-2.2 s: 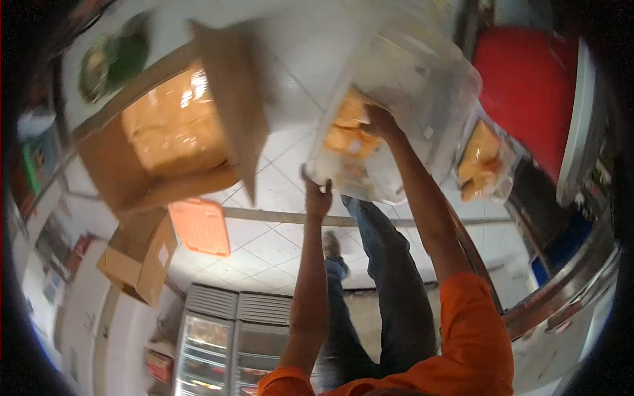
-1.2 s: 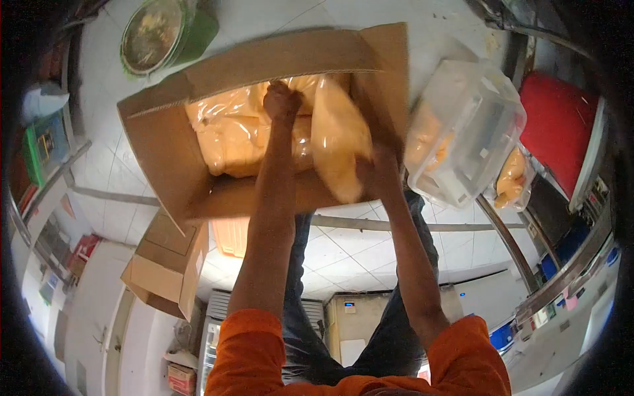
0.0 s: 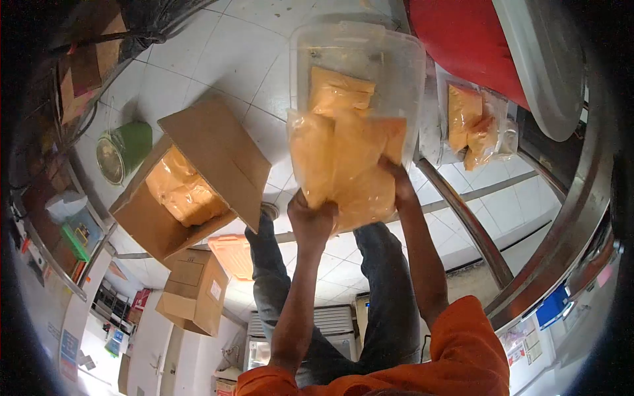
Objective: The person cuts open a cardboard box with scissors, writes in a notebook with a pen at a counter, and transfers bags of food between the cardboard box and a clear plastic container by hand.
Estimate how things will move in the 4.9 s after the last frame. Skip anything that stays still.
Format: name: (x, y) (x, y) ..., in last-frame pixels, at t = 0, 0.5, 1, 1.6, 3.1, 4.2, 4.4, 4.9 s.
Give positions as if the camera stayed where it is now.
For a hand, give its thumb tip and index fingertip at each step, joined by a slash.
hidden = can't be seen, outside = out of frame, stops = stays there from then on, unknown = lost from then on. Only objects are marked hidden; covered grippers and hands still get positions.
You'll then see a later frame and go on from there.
bag of orange food: (365, 166) (349, 122) (339, 67) stops
bag of orange food: (313, 158) (273, 209) (297, 198) (362, 107) (335, 126) stops
bag of orange food: hidden hidden hidden hidden (286, 222) (383, 80) stops
bag of orange food: hidden hidden hidden hidden (222, 179) (388, 153) (374, 135) (374, 135)
left hand: (324, 202)/(324, 195) (283, 238)/(279, 230) (299, 225)/(299, 218) (329, 191)/(319, 171) (201, 205)/(192, 195) (334, 224)/(326, 204) (306, 247)/(304, 231) (206, 277)/(202, 269)
right hand: (380, 160)/(369, 151) (374, 110)/(364, 107) (345, 107)/(339, 116) (369, 119)/(365, 110) (275, 246)/(275, 248) (388, 185)/(416, 170) (380, 194)/(394, 184) (197, 203)/(198, 188)

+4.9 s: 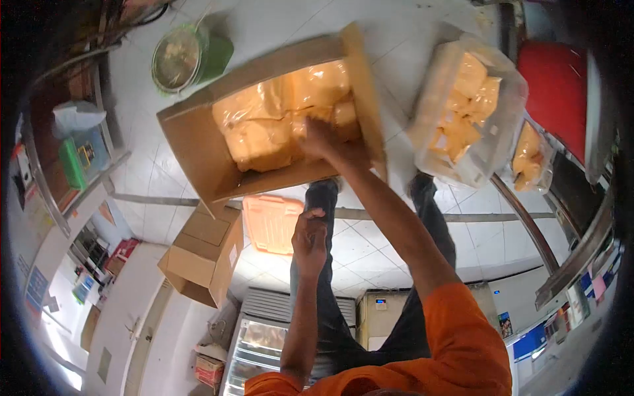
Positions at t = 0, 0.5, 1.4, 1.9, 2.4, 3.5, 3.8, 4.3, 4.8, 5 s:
bag of orange food: (315, 124) (316, 138) (488, 70) stops
bag of orange food: (260, 144) (263, 143) (376, 195) (475, 95) stops
bag of orange food: hidden hidden hidden (360, 96) (258, 104) (467, 121) stops
bag of orange food: hidden hidden (248, 145) (248, 145) (248, 145) (266, 173) (430, 216) (458, 143) stops
bag of orange food: hidden hidden hidden hidden hidden (326, 82) (326, 82) (326, 82) (318, 86) (323, 113)
left hand: (321, 228)/(321, 216) (280, 135)/(252, 135) (422, 226)/(417, 200) (421, 210)/(422, 185) (251, 183)/(242, 171) (273, 197)/(266, 189) (439, 254)/(431, 228) (299, 228)/(291, 211) (231, 133)/(228, 130) (231, 125)/(229, 127)
right hand: (302, 139)/(307, 123) (323, 143)/(327, 114) (470, 220)/(467, 188) (471, 145)/(470, 139) (250, 114)/(273, 94) (466, 176)/(471, 155) (471, 239)/(484, 198) (375, 141)/(371, 125) (322, 100)/(331, 100) (334, 130)/(341, 131)

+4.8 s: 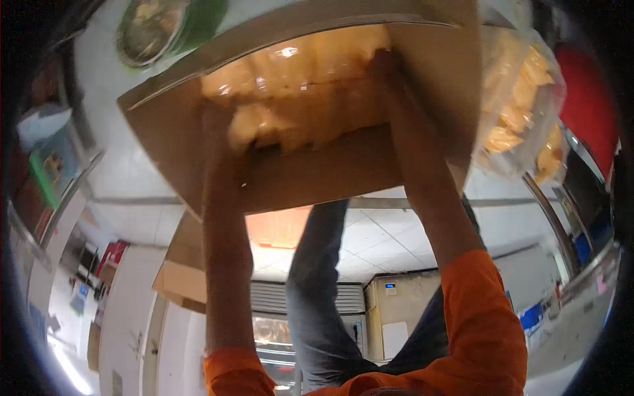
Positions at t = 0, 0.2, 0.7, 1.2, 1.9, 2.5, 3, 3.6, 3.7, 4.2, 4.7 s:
bag of orange food: (352, 54) (375, 92) (568, 166) (529, 80) stops
bag of orange food: (230, 87) (241, 98) (318, 212) (500, 228) (518, 113) stops
bag of orange food: hidden hidden hidden hidden hidden (344, 58) (529, 223) (508, 142) stops
bag of orange food: hidden hidden hidden hidden hidden (333, 109) (333, 109) (333, 109) (333, 109) (322, 101) (388, 172)
left hand: (231, 116)/(226, 112) (229, 105)/(225, 108) (290, 265)/(290, 263) (541, 283)/(532, 279) (458, 280)/(454, 273) (269, 272)/(270, 265) (348, 284)/(348, 278) (375, 243)/(378, 236) (385, 231)/(388, 223) (330, 109)/(320, 110) (436, 228)/(416, 220)
right hand: (362, 73)/(372, 73) (402, 118)/(405, 120) (590, 231)/(590, 223) (523, 215)/(520, 193) (559, 140)/(549, 130) (332, 63)/(342, 52) (533, 239)/(542, 224) (488, 151)/(503, 140) (483, 147)/(502, 140) (484, 187)/(489, 178) (499, 223)/(500, 187)

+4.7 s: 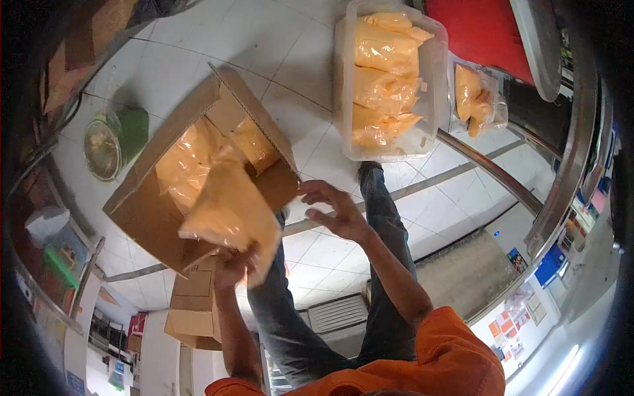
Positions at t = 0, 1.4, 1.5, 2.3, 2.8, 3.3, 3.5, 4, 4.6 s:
bag of orange food: (230, 210) hidden hidden (419, 62) (419, 62) (419, 62) (419, 62) (419, 62) hidden
bag of orange food: (201, 141) (199, 144) (203, 141) (416, 118) (408, 116) (402, 113) (399, 112) (386, 106) hidden
bag of orange food: (256, 145) (256, 145) (256, 145) (256, 145) (256, 145) (250, 147) (249, 148) (337, 161) (383, 43)
left hand: (257, 236)/(252, 234) (204, 282)/(197, 276) (203, 280)/(200, 276) (305, 240)/(305, 237) (304, 240)/(303, 236) (258, 250)/(255, 247) (259, 253)/(253, 245) (288, 238)/(289, 229) (311, 228)/(311, 218)
right hand: (305, 217)/(302, 187) (202, 150)/(206, 132) (207, 150)/(209, 133) (409, 155)/(417, 140) (398, 103)/(404, 93) (235, 139)/(236, 129) (242, 141)/(239, 130) (363, 169)/(364, 154) (363, 45)/(409, 24)

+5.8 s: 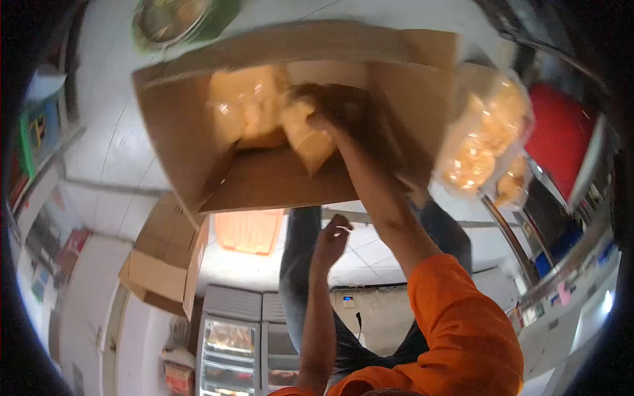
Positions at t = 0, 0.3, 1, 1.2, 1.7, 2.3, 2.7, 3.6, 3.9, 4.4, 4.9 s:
bag of orange food: (308, 134) (485, 175) (502, 135) stops
bag of orange food: (263, 91) (263, 91) (263, 91) (263, 91) (304, 98) (478, 164) stops
bag of orange food: hidden hidden (233, 90) (233, 90) (233, 90) (233, 90) (233, 90) (419, 171) (553, 173) (527, 135) (524, 135)
left hand: (343, 235)/(348, 228) (373, 222)/(378, 220) (372, 227)/(379, 219) (355, 230)/(359, 227) (340, 236)/(346, 226) (381, 228)/(386, 223) (371, 233)/(378, 229) (363, 232)/(369, 225) (389, 231)/(394, 225) (403, 222)/(405, 216) (393, 224)/(393, 219)
right hand: (297, 121)/(300, 97) (488, 186)/(508, 153) (497, 128)/(493, 122) (301, 120)/(308, 115) (307, 87)/(302, 63) (478, 193)/(472, 183) (433, 173)/(436, 180) (453, 190)/(449, 164) (548, 200)/(552, 194) (511, 129)/(526, 121) (494, 149)/(484, 143)

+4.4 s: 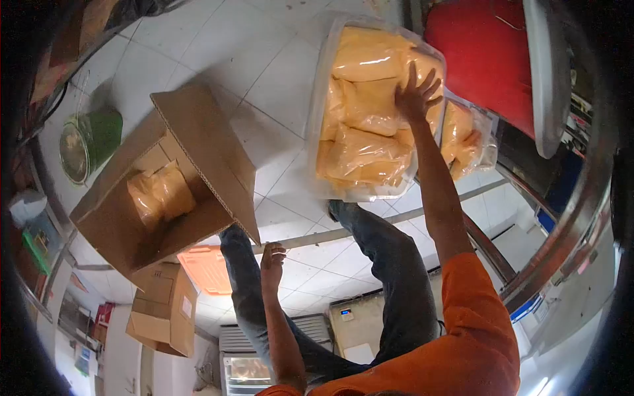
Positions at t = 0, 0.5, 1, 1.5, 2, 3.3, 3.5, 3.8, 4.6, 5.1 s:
bag of orange food: (173, 191) (173, 191) (173, 190) (174, 235) (408, 151) hidden hidden hidden hidden hidden
bag of orange food: (145, 199) (145, 199) (145, 199) (145, 199) (145, 199) (151, 218) (174, 233) (350, 243) (404, 195) (415, 162)
left hand: (280, 255)/(280, 247) (260, 261)/(261, 256) (194, 277)/(193, 273) (214, 276)/(221, 274) (262, 264)/(266, 260) (207, 277)/(215, 271) (220, 280)/(227, 278) (239, 299)/(244, 296) (295, 257)/(295, 251) (368, 167)/(350, 147)
right hand: (400, 84)/(413, 63) (197, 193)/(206, 183) (162, 198)/(160, 191) (173, 259)/(165, 244) (400, 142)/(431, 132) (142, 216)/(144, 194) (174, 260)/(175, 227) (354, 310)/(401, 282) (362, 269)/(363, 253) (390, 181)/(416, 174)

